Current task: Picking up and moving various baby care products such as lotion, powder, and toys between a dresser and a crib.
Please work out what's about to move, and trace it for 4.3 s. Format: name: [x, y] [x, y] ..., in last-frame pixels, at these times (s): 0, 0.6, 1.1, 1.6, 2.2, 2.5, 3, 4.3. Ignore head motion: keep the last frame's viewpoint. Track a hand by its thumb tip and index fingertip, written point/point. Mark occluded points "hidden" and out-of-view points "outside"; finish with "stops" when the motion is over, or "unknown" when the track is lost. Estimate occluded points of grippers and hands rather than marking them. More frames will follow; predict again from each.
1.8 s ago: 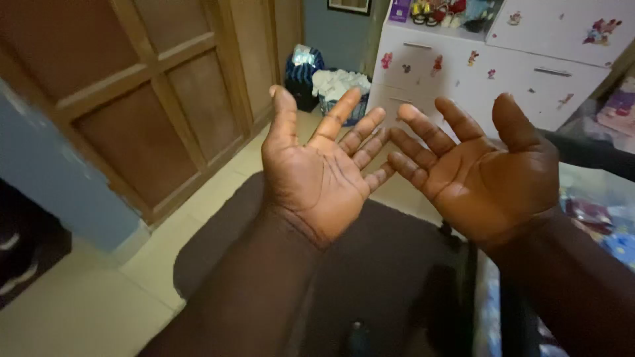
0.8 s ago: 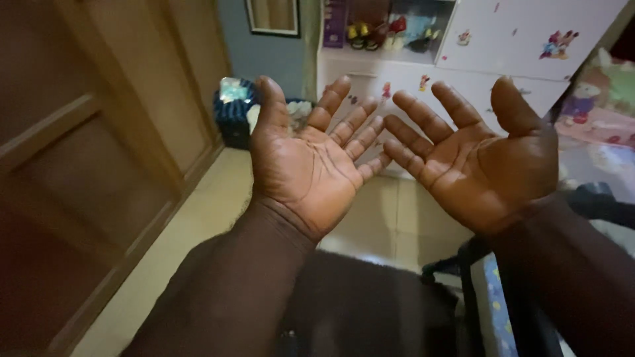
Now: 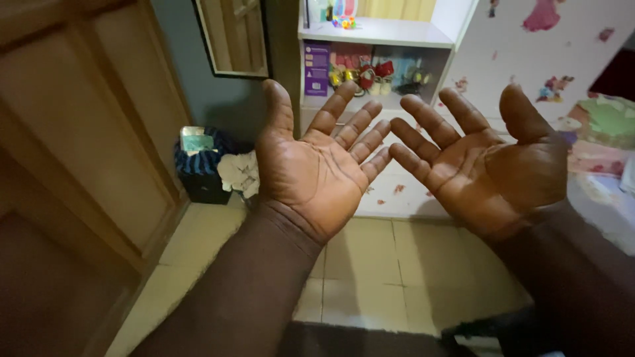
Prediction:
blue ring rattle with colorful beads: [343, 23] [343, 23] [343, 23] [343, 23] [343, 23] [343, 23] [343, 23] [354, 38]
left hand: [266, 85]/[359, 83] [282, 30]/[346, 36] [327, 21]/[373, 29] outside/[367, 11] outside outside/[346, 12] [353, 19]/[342, 18] [349, 31]/[339, 27]
right hand: [511, 87]/[441, 85] [448, 23]/[404, 31] [454, 15]/[421, 28] outside/[410, 12] outside outside/[376, 4] [376, 1]/[372, 19] [367, 31]/[371, 30]

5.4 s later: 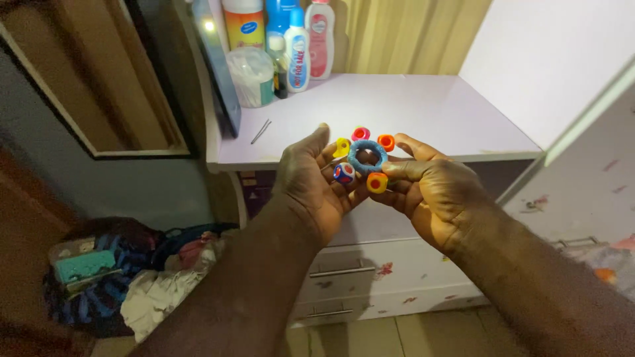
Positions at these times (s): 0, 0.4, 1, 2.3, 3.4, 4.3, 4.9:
blue ring rattle with colorful beads: [367, 157] [433, 181] outside outside outside outside outside
left hand: [321, 125]/[349, 141] [364, 135]/[415, 162] outside unknown
right hand: [392, 163]/[394, 139] [472, 197]/[456, 165] outside unknown

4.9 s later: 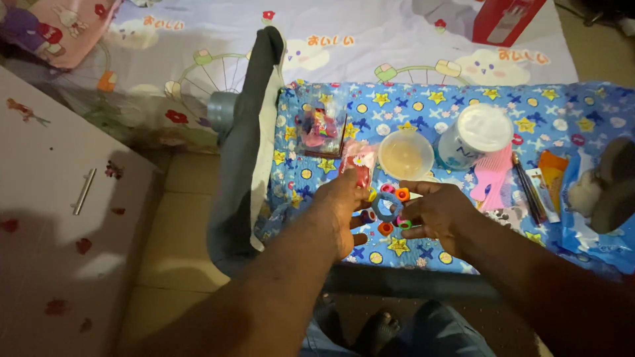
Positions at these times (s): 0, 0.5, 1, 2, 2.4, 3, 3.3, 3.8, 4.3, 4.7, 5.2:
blue ring rattle with colorful beads: [386, 207] [381, 210] [370, 225] [370, 225] [370, 225] [370, 225] [370, 225] hidden hidden hidden hidden
left hand: [361, 173]/[372, 193] [360, 166]/[359, 188] [332, 157]/[361, 182] [3, 228]/[255, 184] unknown
right hand: [401, 213]/[400, 189] [398, 213]/[401, 190] [399, 187]/[399, 174] [458, 224]/[366, 165] [321, 348]/[250, 188] unknown

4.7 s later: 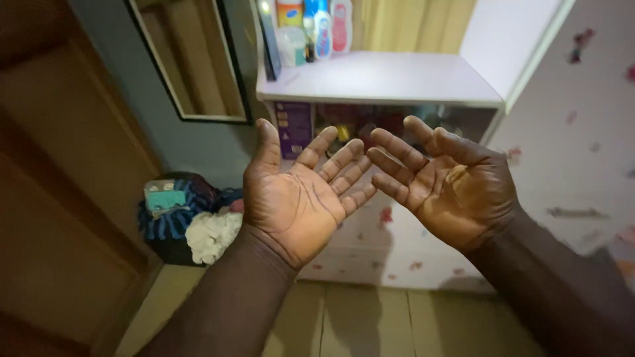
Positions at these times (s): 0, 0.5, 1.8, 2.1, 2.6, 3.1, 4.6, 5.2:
small white lotion bottle with blue cap: [322, 33] [322, 33] [322, 33] [322, 33] [322, 33] [331, 36] [340, 56] [354, 73]
left hand: [257, 121]/[337, 131] [310, 81]/[368, 95] [289, 15]/[310, 51] [296, 8]/[308, 40] [326, 41]/[320, 42] [328, 52]/[332, 49] [335, 75]/[332, 70] [338, 79]/[346, 88]
right hand: [439, 129]/[405, 120] [457, 77]/[428, 79] [346, 36]/[350, 49] [339, 30]/[342, 38] [334, 37]/[343, 39] [334, 55]/[335, 36] [346, 59]/[343, 60] [361, 82]/[359, 75]

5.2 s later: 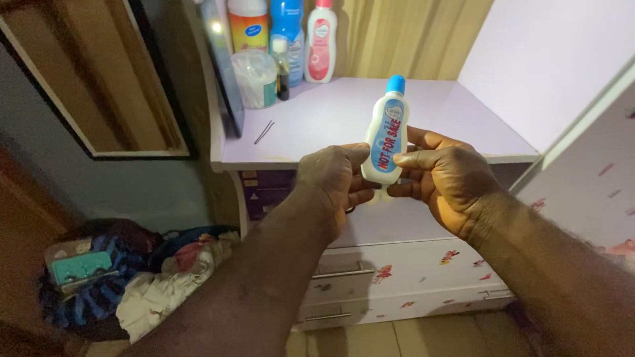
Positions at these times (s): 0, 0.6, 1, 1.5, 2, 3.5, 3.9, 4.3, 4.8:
small white lotion bottle with blue cap: [387, 135] [540, 192] outside outside outside hidden hidden hidden hidden
left hand: [365, 146]/[369, 152] [551, 224]/[541, 212] outside outside outside unknown
right hand: [402, 152]/[388, 132] [596, 234]/[561, 193] outside outside outside unknown

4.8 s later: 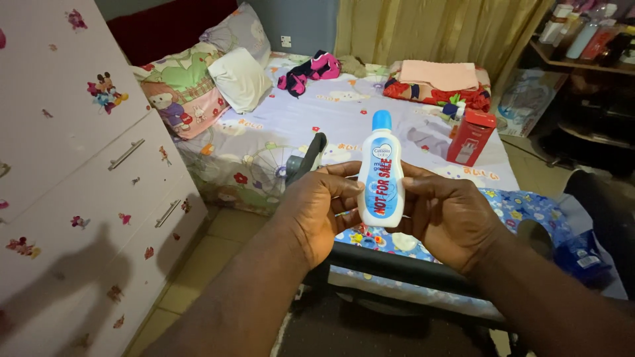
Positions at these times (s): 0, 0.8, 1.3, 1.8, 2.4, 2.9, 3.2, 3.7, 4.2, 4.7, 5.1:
small white lotion bottle with blue cap: [382, 174] [364, 186] [407, 177] [464, 165] [491, 166] [503, 175] [501, 169] [480, 169] [473, 168] [469, 179] [469, 199]
left hand: [357, 184]/[369, 169] [340, 195]/[347, 179] [400, 158]/[406, 170] [442, 144]/[459, 151] [474, 148]/[488, 155] [507, 174]/[497, 166] [500, 181]/[490, 165] [467, 182]/[467, 171] [455, 182]/[464, 169] [451, 191]/[458, 180] [463, 203]/[459, 190]
right hand: [407, 179]/[380, 162] [385, 199]/[373, 177] [421, 193]/[420, 172] [490, 185]/[472, 164] [517, 187]/[496, 166] [511, 188]/[492, 174] [512, 178]/[493, 173] [493, 165]/[476, 163] [486, 170]/[472, 159] [480, 179]/[472, 170] [478, 200]/[469, 195]

